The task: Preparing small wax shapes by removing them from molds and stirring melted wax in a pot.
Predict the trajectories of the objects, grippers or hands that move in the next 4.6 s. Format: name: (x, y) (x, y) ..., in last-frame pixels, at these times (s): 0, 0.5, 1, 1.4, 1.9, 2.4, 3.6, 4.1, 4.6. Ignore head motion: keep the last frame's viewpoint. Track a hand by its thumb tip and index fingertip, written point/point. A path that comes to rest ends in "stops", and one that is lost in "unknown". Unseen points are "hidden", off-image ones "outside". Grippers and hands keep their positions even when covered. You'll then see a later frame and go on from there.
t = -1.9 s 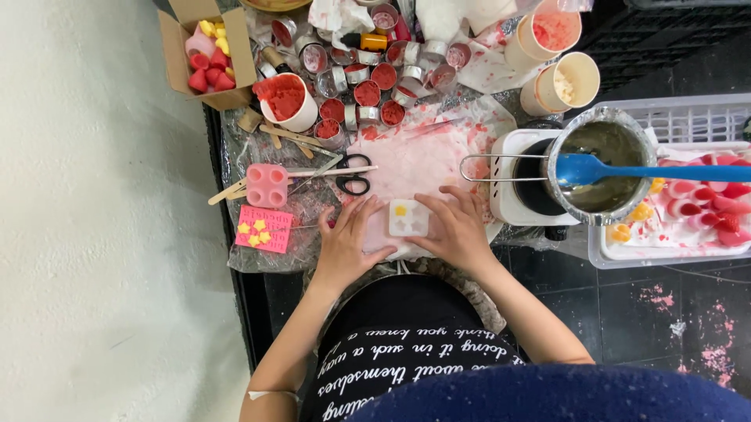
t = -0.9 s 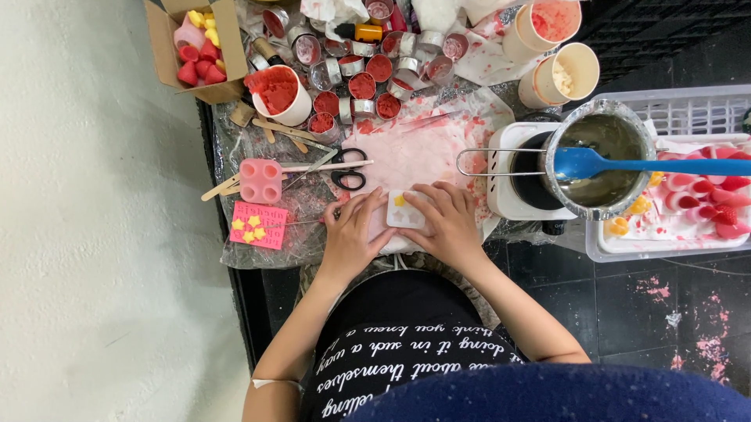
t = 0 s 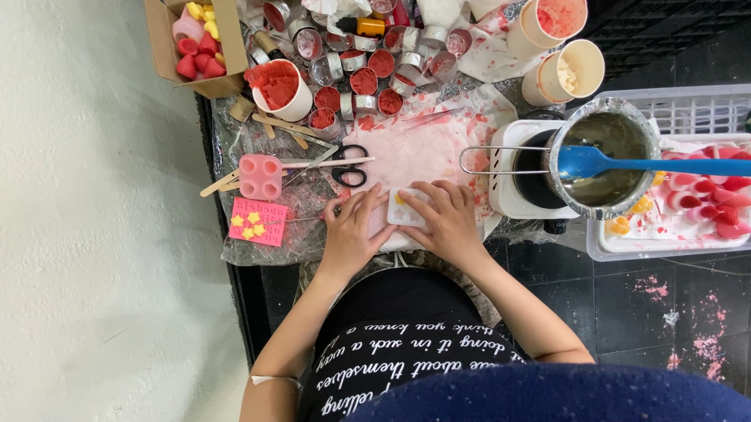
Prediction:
small yellow wax star: (399, 199) (399, 199) (399, 199) (399, 199) (399, 199) (399, 199) hidden (414, 203) (414, 203)
left hand: (395, 227)/(376, 184) (395, 227)/(375, 185) (394, 228)/(375, 185) (392, 234)/(376, 194) (391, 236)/(375, 194) (391, 236)/(377, 194) (408, 209)/(393, 168) stops
right hand: (401, 229)/(402, 193) (404, 229)/(404, 192) (405, 229)/(406, 193) (408, 229)/(419, 181) (407, 227)/(422, 177) (408, 226)/(423, 175) (409, 239)/(446, 193) stops

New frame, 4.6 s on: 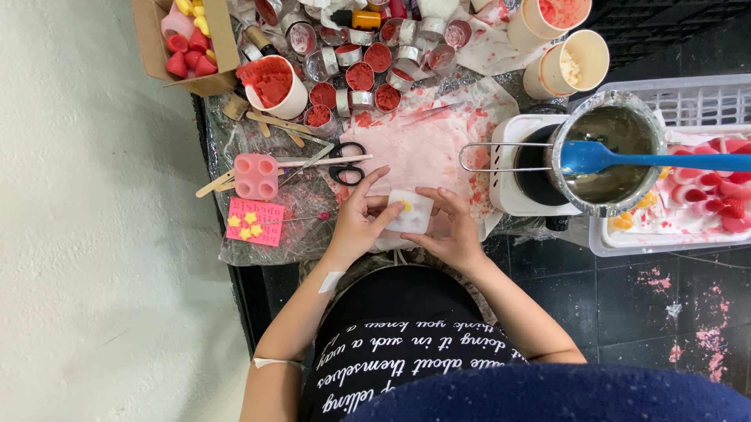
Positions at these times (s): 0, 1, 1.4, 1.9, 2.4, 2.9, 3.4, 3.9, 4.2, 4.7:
small yellow wax star: (406, 206) (404, 207) (406, 201) (408, 203) (405, 203) (404, 206) (403, 202) (403, 199) (405, 198) (424, 207)
left hand: (400, 208)/(387, 168) (392, 208)/(388, 173) (392, 212)/(382, 176) (392, 213)/(383, 179) (393, 214)/(378, 177) stops
right hand: (405, 239)/(439, 190) (407, 234)/(431, 187) (406, 232)/(436, 185) (406, 236)/(425, 188) (404, 230)/(416, 190) (403, 217)/(412, 187) (402, 213)/(408, 191) (411, 201)/(410, 192) (407, 207)/(408, 191) (427, 214)/(426, 203)

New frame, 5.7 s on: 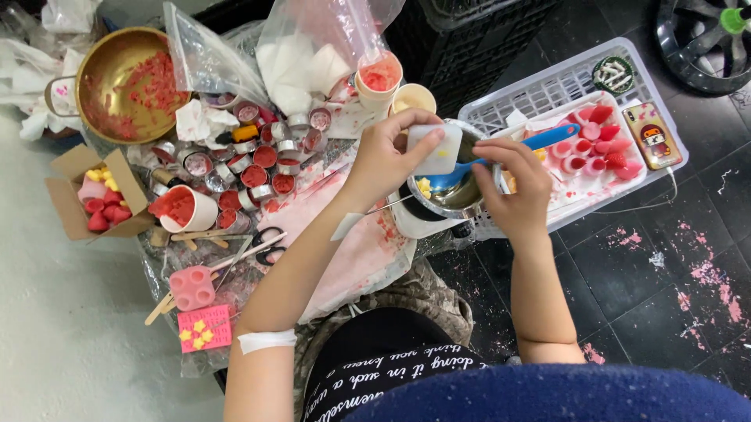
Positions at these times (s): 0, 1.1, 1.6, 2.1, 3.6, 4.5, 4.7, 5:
white silicone mold: (434, 149) (449, 149) (448, 144) (446, 144) (453, 138) (432, 145) stops
left hand: (439, 136)/(439, 128) (463, 137)/(460, 107) (462, 137)/(458, 102) (461, 135)/(456, 95) (459, 143)/(462, 84) (441, 134)/(429, 84) stops
right hand: (477, 163)/(482, 147) (462, 164)/(462, 153) (474, 164)/(472, 149) (471, 168)/(462, 150) (466, 166)/(465, 135) (472, 164)/(490, 139) (467, 168)/(486, 141) (460, 173)/(468, 150)

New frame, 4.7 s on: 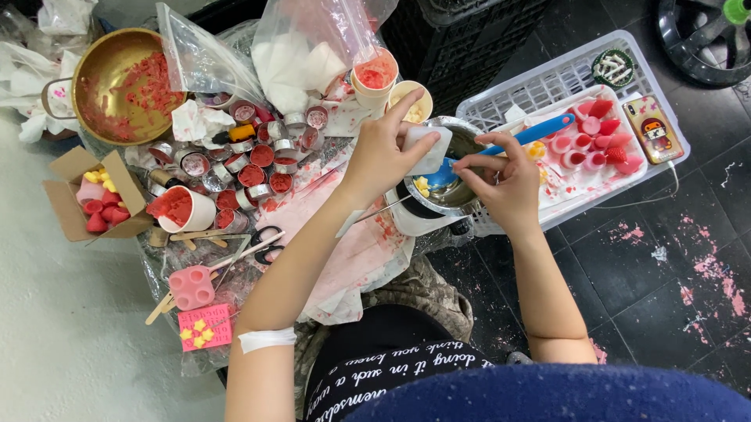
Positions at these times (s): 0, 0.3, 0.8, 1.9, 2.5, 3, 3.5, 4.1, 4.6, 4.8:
white silicone mold: (427, 149) (428, 149) (429, 149) (435, 147) (435, 146) (437, 146) (445, 151) (429, 146) stops
left hand: (436, 140)/(421, 88) (438, 141)/(423, 88) (439, 141)/(426, 87) (447, 148)/(434, 88) (445, 143)/(434, 84) (438, 144)/(422, 95) (449, 157)/(435, 105) (428, 143)/(409, 93) stops
right hand: (462, 169)/(479, 141) (455, 175)/(461, 152) (469, 158)/(461, 157) (454, 172)/(464, 164) (469, 159)/(470, 146) (455, 163)/(463, 149) (460, 159)/(466, 149) (473, 159)/(478, 143) (458, 170)/(466, 154) (459, 169)/(459, 159)

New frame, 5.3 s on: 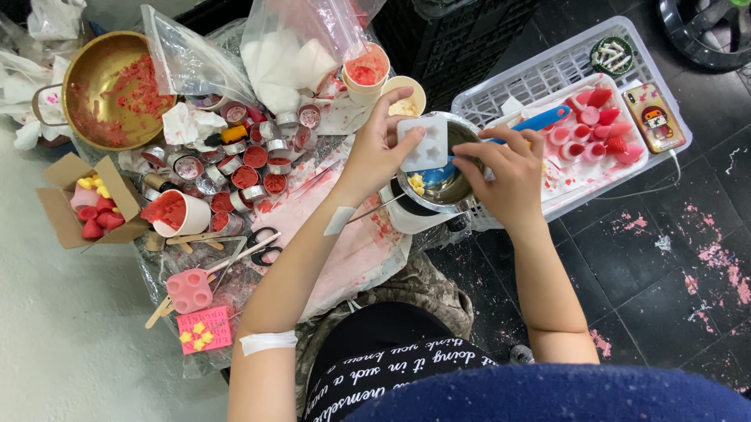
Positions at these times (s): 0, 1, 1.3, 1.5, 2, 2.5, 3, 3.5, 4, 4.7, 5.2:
white silicone mold: (422, 143) (425, 147) (423, 147) (424, 150) (432, 155) (425, 150) (428, 150) (383, 144) (318, 246) (300, 250) (300, 250)
blue silicone spatula: (506, 135) (506, 135) (506, 135) (506, 135) (506, 135) (506, 135) (506, 135) (506, 135) (506, 135) (506, 135) (508, 183)
steel melting pot with wire handle: (445, 162) (445, 162) (445, 162) (445, 162) (445, 162) (445, 162) (445, 162) (445, 162) (445, 162) (442, 168) (437, 179)
left hand: (422, 132)/(411, 91) (429, 138)/(409, 82) (426, 141)/(413, 89) (426, 143)/(415, 93) (436, 151)/(425, 95) (429, 141)/(413, 88) (427, 140)/(410, 93) (378, 138)/(358, 93) (318, 234)/(316, 217) (390, 217)/(381, 183) (389, 229)/(377, 196)
right hand: (455, 160)/(461, 149) (458, 171)/(457, 164) (456, 172)/(472, 170) (448, 174)/(464, 157) (450, 161)/(451, 155) (467, 167)/(455, 155) (444, 170)/(450, 168) (455, 174)/(460, 169) (448, 166)/(455, 163) (546, 123)/(541, 110) (556, 172)/(529, 185)

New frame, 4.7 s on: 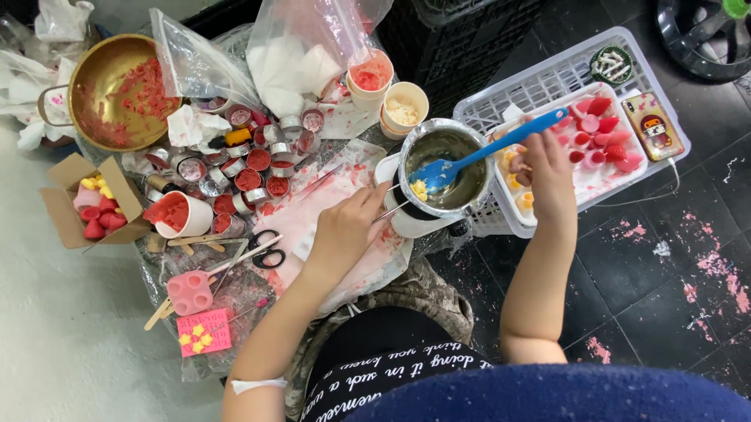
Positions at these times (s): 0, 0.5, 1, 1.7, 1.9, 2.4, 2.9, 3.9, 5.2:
blue silicone spatula: (490, 148) (515, 181) (494, 178) (472, 168) (460, 165) (473, 169) (478, 163) (497, 178) (502, 171)
steel melting pot with wire handle: (445, 169) (440, 179) (439, 180) (437, 181) (437, 181) (438, 182) (438, 182) (438, 179) (438, 173)
left hand: (393, 217)/(384, 182) (391, 228)/(380, 196) (391, 228)/(381, 197) (391, 228)/(382, 197) (391, 228)/(382, 197) (390, 228)/(381, 197) (391, 228)/(382, 197) (393, 228)/(382, 198) (404, 229)/(387, 200)
right hand: (548, 126)/(543, 113) (558, 173)/(532, 187) (526, 140)/(512, 175) (486, 135)/(478, 174) (467, 127)/(464, 166) (487, 133)/(481, 170) (494, 133)/(485, 167) (504, 156)/(506, 166) (508, 166)/(516, 164)

